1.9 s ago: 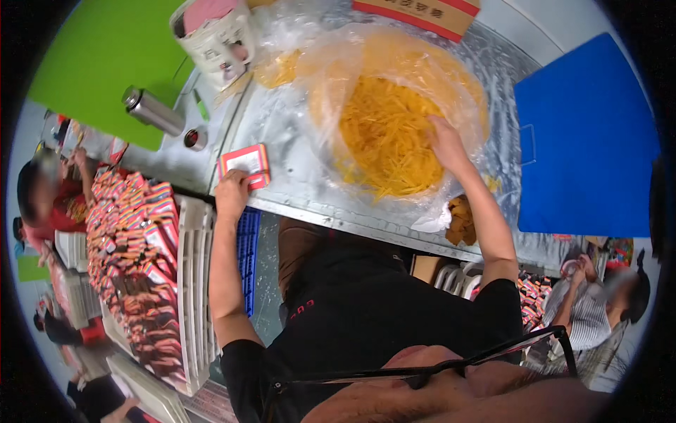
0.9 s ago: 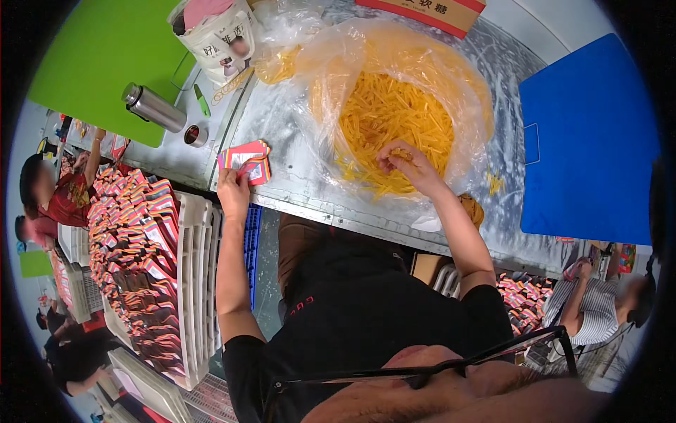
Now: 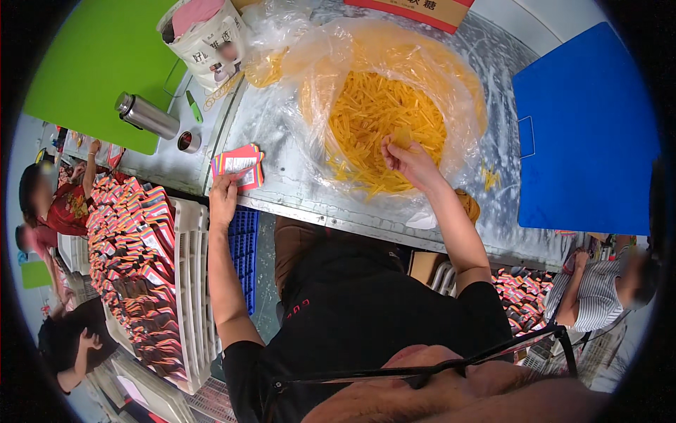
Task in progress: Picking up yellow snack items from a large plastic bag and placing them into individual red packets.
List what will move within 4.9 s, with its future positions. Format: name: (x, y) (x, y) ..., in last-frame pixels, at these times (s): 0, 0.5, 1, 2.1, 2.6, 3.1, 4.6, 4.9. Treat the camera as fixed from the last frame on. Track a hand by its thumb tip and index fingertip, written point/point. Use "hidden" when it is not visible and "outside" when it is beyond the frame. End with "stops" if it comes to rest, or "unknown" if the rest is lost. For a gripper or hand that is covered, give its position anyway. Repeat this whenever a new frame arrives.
red snack packet: (238, 165) (239, 164) (239, 166) (332, 204) (356, 196) (349, 196) (313, 201) (315, 201)
bunch of yellow snack sticks: (400, 139) (399, 140) (394, 146) (395, 172) (391, 179) (391, 180) (387, 175) (388, 175)
left hand: (233, 182)/(235, 178) (235, 182)/(232, 183) (237, 182)/(233, 184) (326, 229)/(334, 207) (353, 219)/(381, 188) (349, 216)/(377, 185) (309, 227)/(310, 202) (310, 226)/(312, 203)
right hand: (390, 144)/(384, 143) (390, 151)/(385, 148) (384, 158)/(380, 161) (382, 178)/(374, 171) (379, 185)/(372, 177) (377, 188)/(370, 184) (379, 181)/(372, 174) (380, 180)/(373, 174)

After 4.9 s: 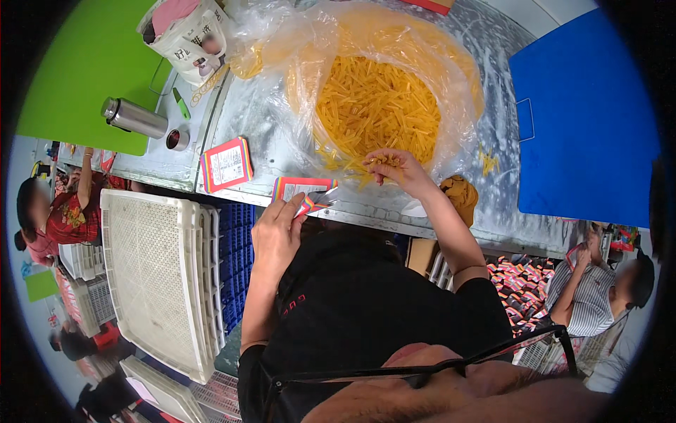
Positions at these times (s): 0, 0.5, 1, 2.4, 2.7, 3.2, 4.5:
red snack packet: (305, 192) (304, 182) (310, 167) (305, 168) (304, 170) (304, 170) (293, 168)
bunch of yellow snack sticks: (380, 162) (392, 143) (394, 139) (344, 162) (342, 163) (335, 167) hidden
left hand: (301, 218)/(301, 196) (299, 206)/(295, 197) (311, 191)/(305, 186) (322, 186)/(313, 186) (321, 186)/(313, 188) (318, 188)/(310, 193) (294, 178)/(290, 171)
right hand: (372, 168)/(364, 162) (387, 147)/(377, 142) (389, 139)/(391, 134) (363, 162)/(361, 159) (362, 164)/(362, 163) (357, 165)/(358, 165) (311, 165)/(290, 163)

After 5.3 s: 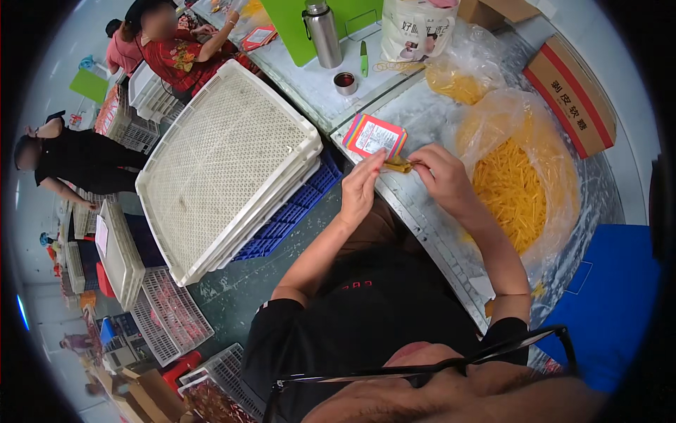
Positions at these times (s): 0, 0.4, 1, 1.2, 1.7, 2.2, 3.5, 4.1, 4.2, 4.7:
red snack packet: (395, 165) (382, 173) (370, 184) (341, 164) (221, 86) (226, 79) (249, 77) stops
bunch of yellow snack sticks: (397, 166) (385, 174) hidden hidden hidden hidden hidden hidden hidden hidden
left hand: (379, 174)/(383, 160) (368, 184)/(372, 166) (379, 190)/(378, 172) (337, 167)/(337, 158) (233, 97)/(228, 89) (235, 84)/(223, 80) (369, 169)/(375, 148) (371, 162)/(376, 150) stops
right hand: (417, 169)/(414, 162) (408, 179)/(404, 172) (400, 169)/(396, 164) (388, 161)/(382, 145) (417, 186)/(411, 181) (400, 186)/(393, 183) (456, 235)/(456, 223) (510, 232)/(516, 229) (504, 231)/(514, 224) (500, 228)/(512, 225)

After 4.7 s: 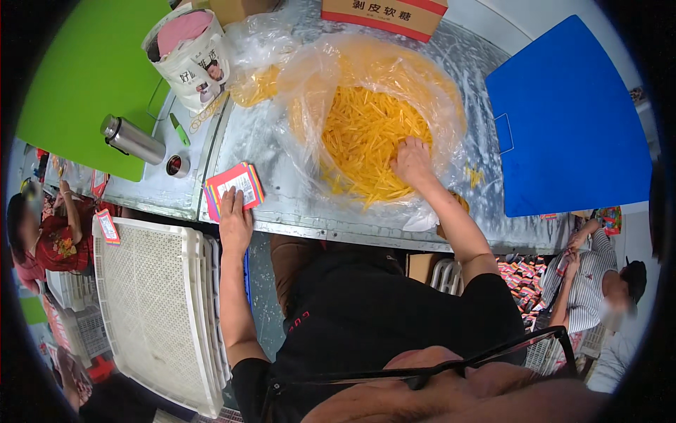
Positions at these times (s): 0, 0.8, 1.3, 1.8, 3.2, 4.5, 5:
red snack packet: (235, 190) (235, 190) (235, 190) (235, 190) (235, 190) (410, 199) (445, 182)
bunch of yellow snack sticks: hidden hidden hidden hidden (394, 138) (411, 168) (413, 172)
left hand: (244, 208)/(238, 193) (247, 210)/(238, 192) (246, 208)/(238, 192) (246, 210)/(238, 192) (245, 209)/(238, 192) (393, 199)/(391, 194) (439, 170)/(441, 170)
right hand: (394, 161)/(402, 148) (392, 149)/(399, 141) (395, 144)/(398, 142) (398, 133)/(401, 135) (386, 138)/(380, 132) (411, 162)/(404, 162) (413, 188)/(416, 168)

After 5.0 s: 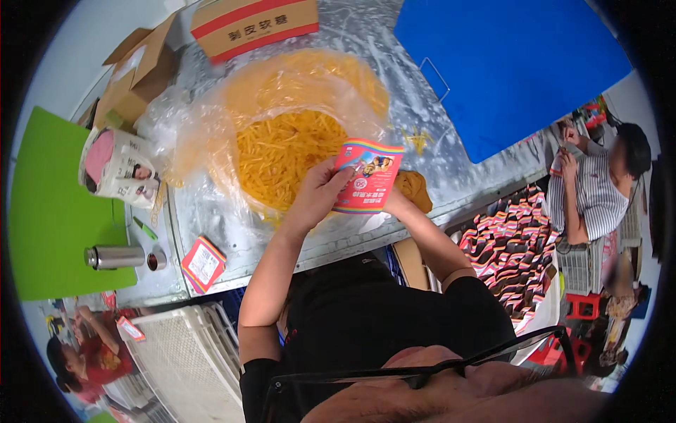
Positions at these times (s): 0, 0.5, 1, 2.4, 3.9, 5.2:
red snack packet: (365, 177) (371, 169) (402, 138) (195, 238) (257, 257) (243, 250)
bunch of yellow snack sticks: (342, 175) (348, 177) (353, 179) (298, 194) (299, 204) (292, 214)
left hand: (351, 169)/(359, 165) (356, 156)/(362, 155) (388, 121)/(391, 121) (189, 255)/(188, 247) (259, 274)/(255, 275) (255, 268)/(248, 271)
right hand: (347, 191)/(343, 170) (346, 188)/(344, 164) (344, 177)/(341, 177) (295, 201)/(288, 199) (296, 211)/(290, 210) (292, 217)/(287, 216)

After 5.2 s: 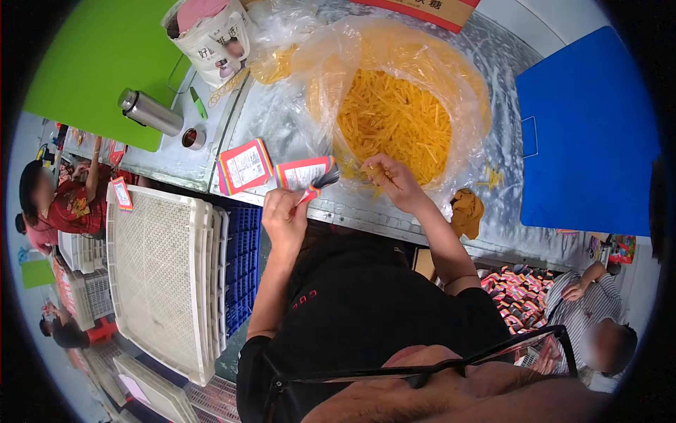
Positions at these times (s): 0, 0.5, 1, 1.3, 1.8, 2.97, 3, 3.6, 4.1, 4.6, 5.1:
red snack packet: (306, 176) (315, 174) (312, 174) (316, 177) (322, 177) (323, 175) (324, 175) (330, 180) (346, 180) (355, 166) (350, 165)
bunch of yellow snack sticks: (373, 170) (357, 167) (355, 169) (356, 170) (355, 176) (359, 176) (360, 176) (360, 181) (360, 172) (361, 164) (355, 162)
left hand: (305, 199)/(298, 198) (319, 198)/(318, 195) (320, 199)/(317, 197) (324, 200)/(322, 197) (325, 197)/(317, 196) (322, 198)/(319, 195) (322, 198)/(320, 195) (329, 200)/(327, 199) (340, 196)/(337, 193) (338, 191)/(336, 189) (336, 190)/(333, 187)
right hand: (371, 173)/(365, 169) (368, 177)/(365, 162) (368, 182)/(368, 167) (373, 175)/(372, 169) (371, 175)/(368, 167) (372, 180)/(364, 166) (372, 181)/(367, 168) (374, 182)/(374, 176) (368, 183)/(364, 178) (419, 123)/(422, 120) (425, 116)/(423, 114)

